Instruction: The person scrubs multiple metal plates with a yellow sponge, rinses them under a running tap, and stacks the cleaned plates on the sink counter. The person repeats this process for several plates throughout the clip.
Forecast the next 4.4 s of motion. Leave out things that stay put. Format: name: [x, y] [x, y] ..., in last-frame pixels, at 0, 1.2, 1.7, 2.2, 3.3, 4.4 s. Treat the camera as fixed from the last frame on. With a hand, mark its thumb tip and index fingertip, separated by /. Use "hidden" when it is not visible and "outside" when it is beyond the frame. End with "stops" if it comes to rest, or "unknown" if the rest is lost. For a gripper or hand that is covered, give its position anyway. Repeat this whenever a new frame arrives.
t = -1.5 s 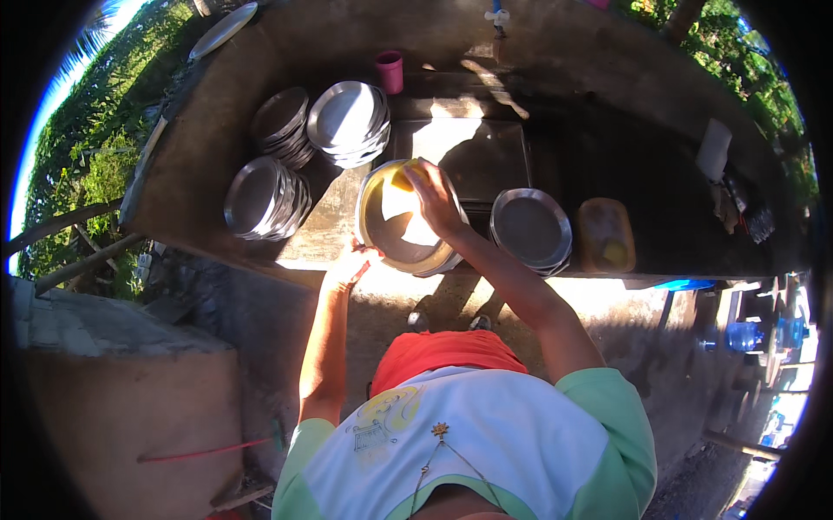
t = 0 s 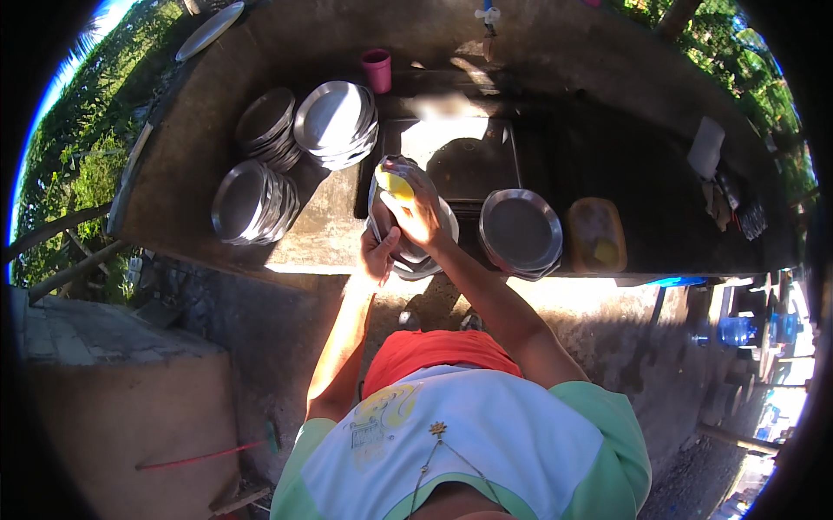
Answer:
yellow sponge: [397, 187] [384, 178] [491, 193] [517, 260] [414, 169] [426, 215]
round metal plate: [397, 208] [395, 214] [435, 188] [531, 227] stops
round metal plate: hidden hidden [414, 241] [407, 234] [408, 220] [368, 191]
left hand: [395, 233]/[397, 224] [368, 261]/[366, 262] [384, 230]/[370, 204] [370, 248]/[359, 240] [400, 256]/[386, 220] [387, 243]/[367, 226]
right hand: [385, 193]/[383, 173] [389, 195]/[390, 164] [471, 218]/[474, 203] [518, 268]/[519, 254] [414, 169]/[411, 156] [404, 217]/[399, 222]

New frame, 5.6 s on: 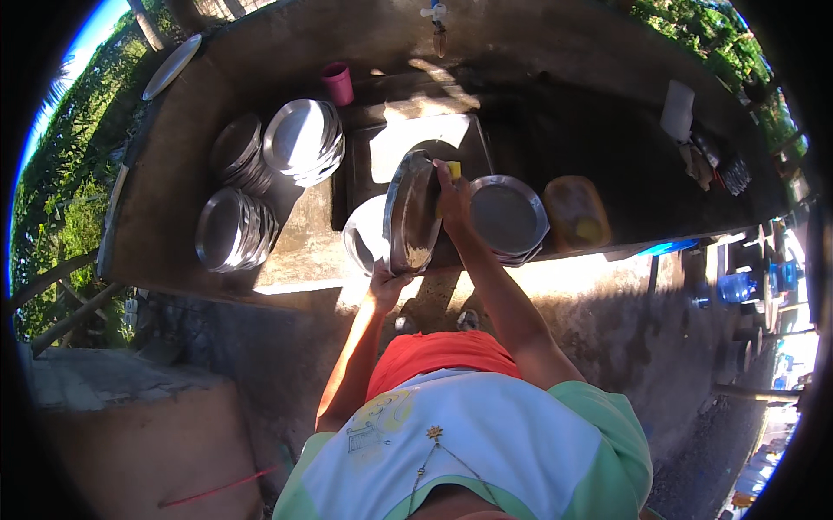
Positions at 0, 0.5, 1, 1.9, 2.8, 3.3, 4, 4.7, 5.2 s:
yellow sponge: [452, 170] [474, 169] [512, 226] [386, 197] [391, 178] [367, 172] [405, 213] [357, 208] [438, 163]
round metal plate: [413, 213] [425, 218] [517, 200] [515, 212] stops
round metal plate: [366, 234] [366, 234] [387, 236] [350, 236] [403, 216] [376, 212] [360, 175] [392, 205] [401, 203]
left hand: [406, 275]/[404, 251] [392, 263]/[388, 260] [359, 261]/[340, 250] [328, 257]/[316, 245] [371, 245]/[371, 236] [373, 239]/[363, 206] [380, 212]/[377, 202] [344, 211]/[375, 197] [385, 262]/[384, 243]
right hand: [439, 169]/[436, 172] [458, 184]/[464, 167] [514, 233]/[516, 214] [394, 205]/[395, 201] [398, 198]/[388, 178] [365, 182]/[354, 169] [392, 204]/[397, 203] [357, 222]/[357, 199] [430, 168]/[438, 156]

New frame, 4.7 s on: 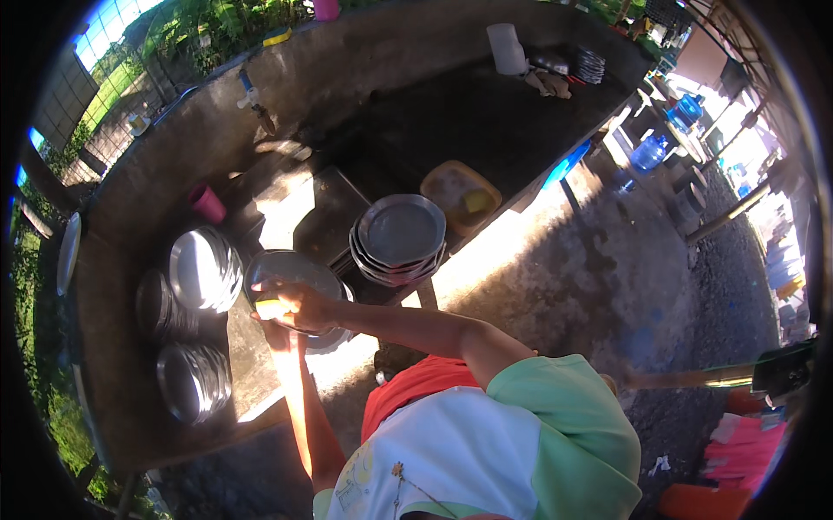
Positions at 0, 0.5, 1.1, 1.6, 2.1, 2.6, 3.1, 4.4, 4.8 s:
yellow sponge: [269, 307] [314, 230] [354, 213] [401, 256] [319, 301] [282, 295] [265, 287] [287, 244] [308, 324]
round metal plate: [293, 289] [301, 282] [317, 253] [396, 228] stops
round metal plate: [323, 327] [323, 327] [323, 327] [314, 315] [299, 305] [296, 302] [286, 317] [271, 309] [265, 306]
left hand: [261, 315]/[280, 289] [322, 337]/[310, 322] [299, 319]/[290, 305] [304, 345]/[296, 346] [303, 343]/[298, 334] [290, 342]/[287, 334] [302, 342]/[270, 320] [306, 337]/[304, 310] [286, 339]/[277, 328]
right hand: [276, 318]/[265, 300] [309, 238]/[311, 224] [352, 240]/[347, 230] [400, 268]/[398, 249] [320, 308]/[303, 299] [300, 299]/[284, 292] [273, 282]/[252, 276] [284, 272]/[282, 269] [302, 324]/[296, 316]

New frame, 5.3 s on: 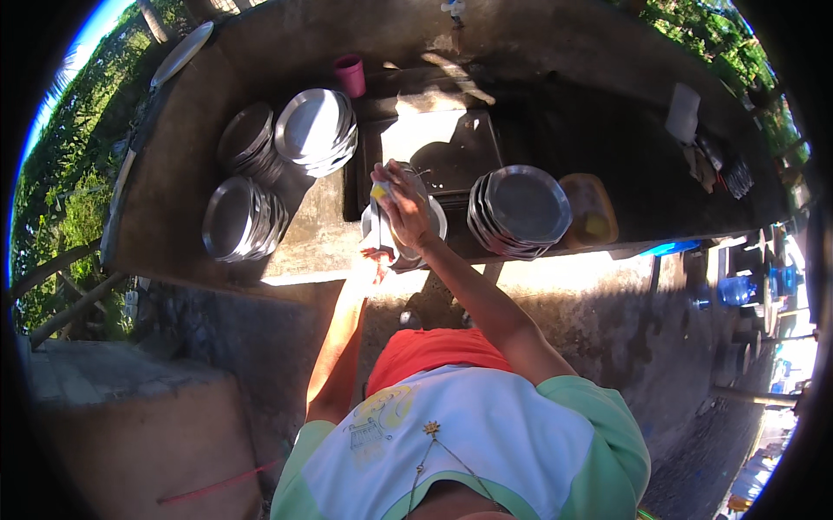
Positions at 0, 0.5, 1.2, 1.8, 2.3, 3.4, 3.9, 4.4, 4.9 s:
yellow sponge: [380, 191] [459, 172] [512, 204] [406, 191] [384, 228] [404, 212] [420, 169] [438, 205] [399, 205]
round metal plate: [394, 214] [407, 184] [531, 200] stops
round metal plate: [412, 238] [412, 238] [400, 232] [408, 223] [382, 198] [359, 181] [377, 206] [373, 185] [402, 198]
left hand: [384, 264]/[391, 260] [366, 238]/[360, 221] [372, 249]/[359, 242] [382, 255]/[384, 254] [373, 235]/[374, 221] [386, 220]/[380, 213] [393, 245]/[405, 217] [378, 252]/[378, 250] [392, 247]/[391, 241]
right hand: [389, 199]/[384, 178] [447, 196]/[443, 182] [494, 212]/[506, 203] [407, 229]/[399, 216] [398, 221]/[384, 212] [393, 215]/[393, 216] [406, 187]/[407, 181] [429, 208]/[427, 199] [402, 212]/[403, 185]

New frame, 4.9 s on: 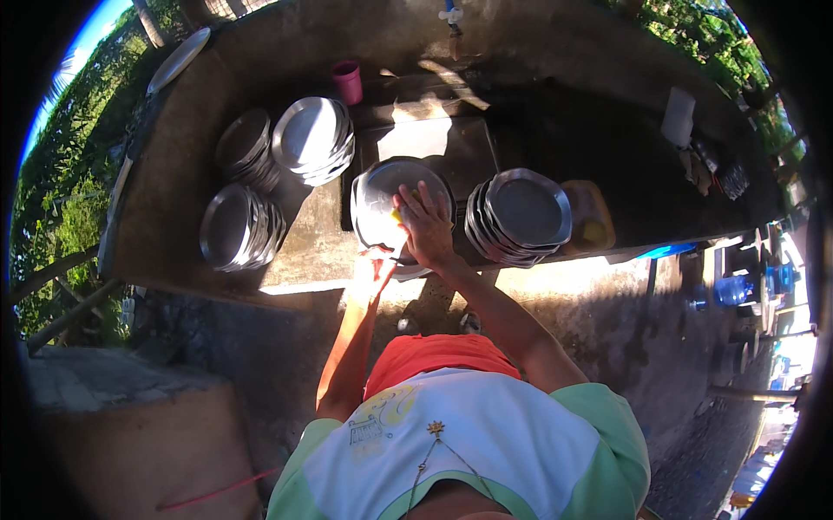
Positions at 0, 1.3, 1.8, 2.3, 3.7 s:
yellow sponge: [398, 214] [497, 165] [581, 147] [616, 151] [620, 159]
round metal plate: [401, 208] [545, 208] stops
round metal plate: hidden [483, 192] [590, 190] [604, 156] [593, 162]
left hand: [391, 256]/[390, 250] [443, 207]/[453, 189] [547, 206]/[549, 168] [572, 198]/[560, 165] [578, 205]/[580, 185]
right hand: [401, 222]/[402, 194] [486, 182]/[478, 168] [577, 154]/[578, 134] [595, 152]/[594, 144] [598, 159]/[590, 155]

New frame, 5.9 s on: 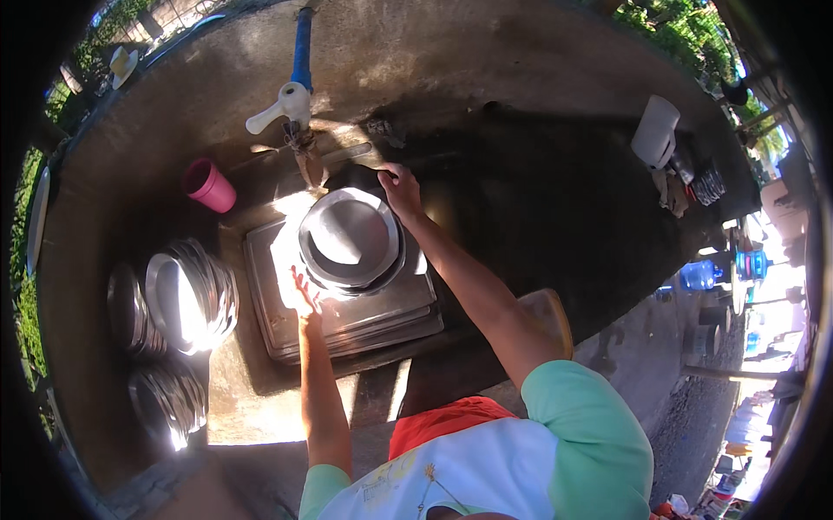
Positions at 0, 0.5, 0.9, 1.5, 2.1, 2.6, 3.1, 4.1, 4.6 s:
round metal plate: [349, 237] [350, 238] [356, 238] [340, 244] [361, 214] [327, 235] [325, 221] [330, 230] [337, 225]
white plastic tap handle: [279, 108] [307, 99] [301, 103] stops
left hand: [294, 271]/[296, 266] [315, 263]/[307, 264] [329, 273]/[317, 258] [311, 287]/[308, 263] [303, 234]/[318, 212] [317, 224]/[283, 219] [266, 229]/[295, 213] [319, 265]/[313, 261] [306, 272]/[291, 262]
right hand: [375, 175]/[383, 172] [290, 142]/[303, 132] [340, 251]/[335, 212] [323, 197]/[314, 174] [312, 220]/[310, 176] [349, 183]/[340, 186] [332, 259]/[315, 240] [375, 198]/[369, 178] [382, 188]/[377, 170]

